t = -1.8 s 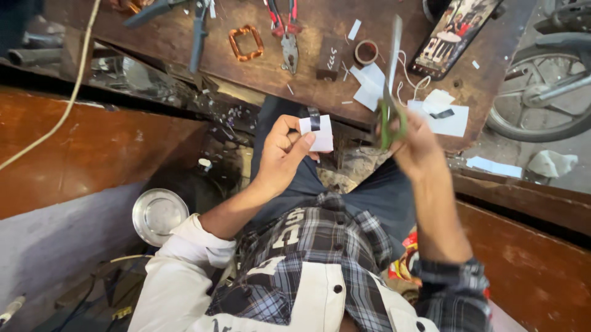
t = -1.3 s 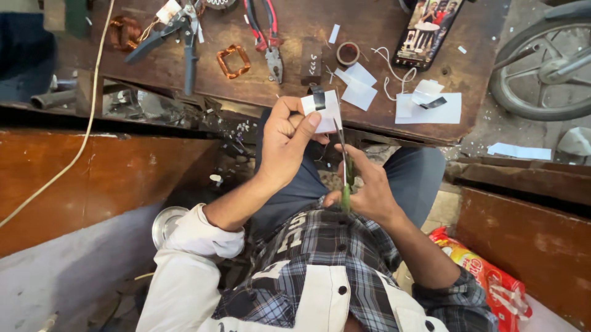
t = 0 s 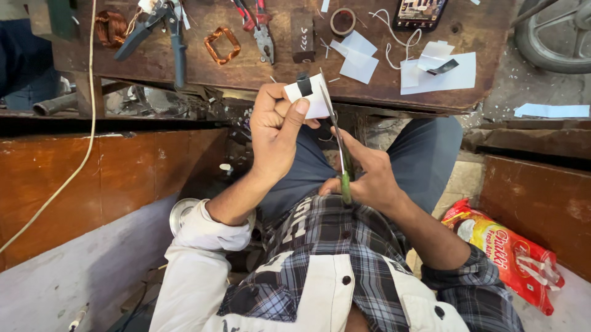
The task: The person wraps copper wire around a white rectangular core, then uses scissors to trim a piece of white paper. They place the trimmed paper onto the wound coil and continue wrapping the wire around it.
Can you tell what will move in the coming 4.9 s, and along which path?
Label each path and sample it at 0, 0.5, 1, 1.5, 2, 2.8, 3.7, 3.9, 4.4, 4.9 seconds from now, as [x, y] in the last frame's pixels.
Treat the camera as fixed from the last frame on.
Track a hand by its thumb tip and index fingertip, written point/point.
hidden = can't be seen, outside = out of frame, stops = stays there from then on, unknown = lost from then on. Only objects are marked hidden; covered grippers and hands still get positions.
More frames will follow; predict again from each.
green-handled scissors: [339, 138] [339, 139] [342, 138] [346, 138] [391, 107] [344, 111] [347, 142] stops
white paper piece with black tape: [309, 97] [310, 97] [317, 106] [324, 114] [328, 120] [340, 140] [319, 99] [318, 99] [315, 99] [317, 109]
left hand: [302, 102]/[297, 94] [302, 103]/[296, 93] [308, 111]/[304, 102] [315, 118]/[311, 109] [316, 128]/[321, 124] [336, 158]/[336, 139] [319, 105]/[322, 101] [318, 106]/[320, 99] [316, 105]/[319, 96] [316, 105]/[320, 92]
right hand: [319, 194]/[334, 126] [322, 190]/[335, 129] [322, 192]/[336, 127] [320, 189]/[335, 127] [342, 139]/[369, 97] [349, 135]/[343, 102] [328, 194]/[343, 131] [328, 195]/[342, 130] [327, 192]/[343, 130] [325, 194]/[342, 135]

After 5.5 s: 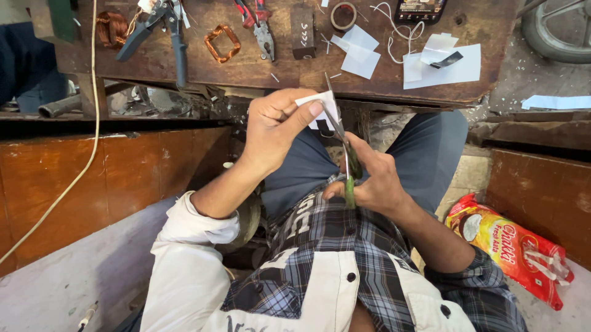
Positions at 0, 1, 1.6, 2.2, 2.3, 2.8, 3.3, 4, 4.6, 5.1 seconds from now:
green-handled scissors: [344, 141] [344, 140] [366, 50] [368, 56] [368, 56] [368, 56] [368, 56] [368, 56] [368, 56] [382, 50]
white paper piece with black tape: [319, 110] [325, 126] [302, 115] [314, 81] [313, 80] [315, 80] [314, 79] [313, 78] [309, 93] [309, 91]
left hand: [316, 109]/[322, 99] [323, 123]/[329, 113] [298, 115]/[298, 107] [303, 81]/[305, 81] [303, 79]/[305, 79] [303, 76]/[306, 78] [302, 76]/[306, 78] [300, 75]/[304, 76] [307, 89]/[310, 81] [307, 90]/[310, 73]
right hand: [325, 197]/[343, 131] [324, 196]/[340, 131] [353, 98]/[362, 76] [319, 78]/[325, 74] [322, 78]/[326, 75] [325, 76]/[328, 73] [323, 75]/[326, 70] [324, 74]/[328, 68] [351, 84]/[355, 71] [390, 73]/[399, 40]

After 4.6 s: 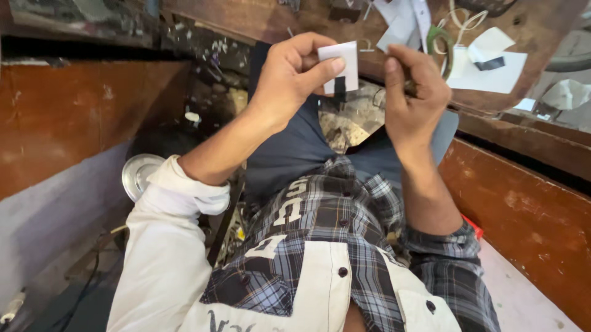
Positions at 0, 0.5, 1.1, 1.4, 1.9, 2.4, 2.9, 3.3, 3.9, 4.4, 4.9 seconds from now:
green-handled scissors: [428, 30] [422, 27] [383, 136] [384, 130] [384, 132] [384, 128] [397, 126] [415, 56] [420, 40] stops
white paper piece with black tape: [339, 67] [349, 69] [374, 79] [373, 78] [372, 78] [371, 90] [379, 104] [335, 69] [341, 45] stops
left hand: [338, 63]/[342, 52] [348, 68]/[354, 45] [375, 77]/[383, 52] [376, 78]/[381, 55] [373, 77]/[379, 52] [369, 90]/[378, 67] [375, 104]/[385, 85] [337, 66]/[341, 47] [326, 44]/[330, 42] [327, 42]/[331, 38] [330, 41]/[332, 38]
right hand: [387, 65]/[394, 49] [422, 57]/[441, 18] [340, 185]/[374, 112] [340, 183]/[376, 111] [340, 181]/[376, 113] [339, 176]/[375, 110] [348, 174]/[387, 108] [391, 89]/[423, 54] [355, 48]/[356, 39] stops

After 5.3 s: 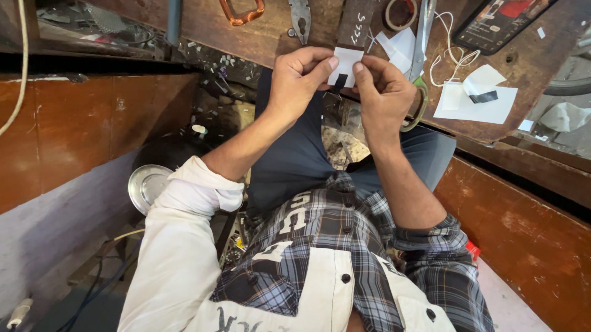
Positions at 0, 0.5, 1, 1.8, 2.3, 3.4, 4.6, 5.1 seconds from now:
white paper piece with black tape: [345, 66] [344, 69] [347, 75] [375, 123] [366, 127] [287, 148] [292, 147] [303, 141]
square copper wire coil: [242, 6] [242, 6] [242, 6] outside [256, 48] [279, 125] [296, 155] [301, 161]
left hand: [333, 60]/[336, 57] [334, 59]/[337, 58] [329, 77]/[334, 69] [266, 20]/[252, 0] [270, 71]/[262, 55] [258, 138]/[251, 103] [273, 150]/[283, 154] [284, 145]/[300, 137]
right hand: [360, 66]/[359, 60] [359, 66]/[363, 61] [350, 89]/[364, 73] [385, 135]/[390, 126] [375, 136]/[378, 124] [302, 160]/[292, 161] [307, 163]/[298, 129] [321, 151]/[310, 130]

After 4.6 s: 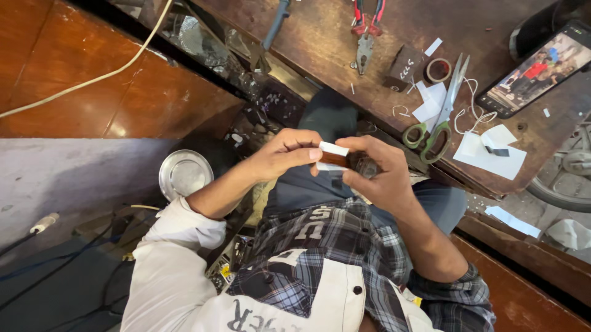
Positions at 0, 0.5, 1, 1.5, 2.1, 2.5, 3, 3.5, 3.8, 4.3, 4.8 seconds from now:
white paper piece with black tape: [332, 156] [341, 156] [342, 163] [343, 185] [348, 237] [366, 179] [368, 168] [359, 170] [360, 165] [362, 166] [368, 174]
square copper wire coil: [336, 160] [337, 170] [339, 175] [343, 187] [357, 183] [368, 181] [357, 171] [355, 182] [354, 180] [352, 178] [353, 173]
left hand: [317, 153]/[322, 160] [326, 153]/[340, 151] [328, 153]/[341, 156] [330, 170]/[341, 174] [338, 230]/[352, 232] [350, 164]/[363, 164] [360, 175]/[368, 154] [355, 166]/[359, 160] [353, 162]/[359, 154] [357, 167]/[359, 159] [362, 175]/[363, 165]
right hand: [341, 173]/[341, 142] [353, 170]/[348, 150] [351, 174]/[350, 157] [360, 181]/[343, 169] [361, 239]/[347, 219] [371, 198]/[376, 165] [378, 175]/[377, 160] [369, 175]/[368, 164] [365, 176]/[369, 159] [369, 174]/[367, 167] [374, 182]/[375, 174]

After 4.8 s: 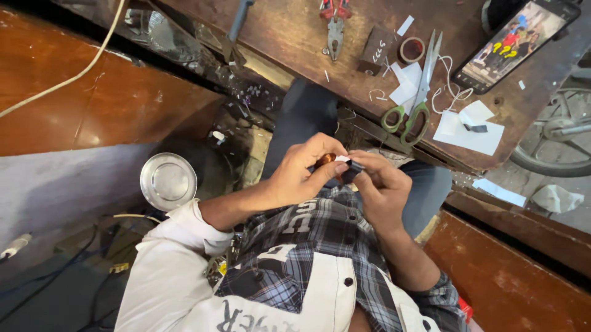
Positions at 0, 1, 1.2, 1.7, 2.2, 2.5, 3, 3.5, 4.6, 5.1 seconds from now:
white paper piece with black tape: [348, 164] [355, 171] [358, 181] [354, 142] [358, 153] [357, 159] [362, 196] [374, 190] [376, 193] [367, 179]
square copper wire coil: [332, 164] [352, 164] [357, 164] [343, 156] [347, 159] [349, 161] [354, 165] [370, 167] [359, 157] [378, 157]
left hand: [341, 165]/[341, 156] [346, 165]/[348, 162] [348, 170]/[350, 168] [346, 138]/[346, 141] [347, 148]/[347, 150] [350, 155]/[348, 154] [353, 189]/[353, 183] [359, 188]/[368, 177] [371, 189]/[368, 227] [356, 180]/[362, 171]
right hand: [356, 171]/[355, 163] [365, 170]/[363, 163] [370, 179]/[364, 171] [365, 148]/[356, 140] [362, 163]/[359, 150] [367, 156]/[358, 150] [372, 178]/[364, 179] [383, 177]/[383, 179] [387, 200]/[369, 186] [387, 173]/[384, 168]

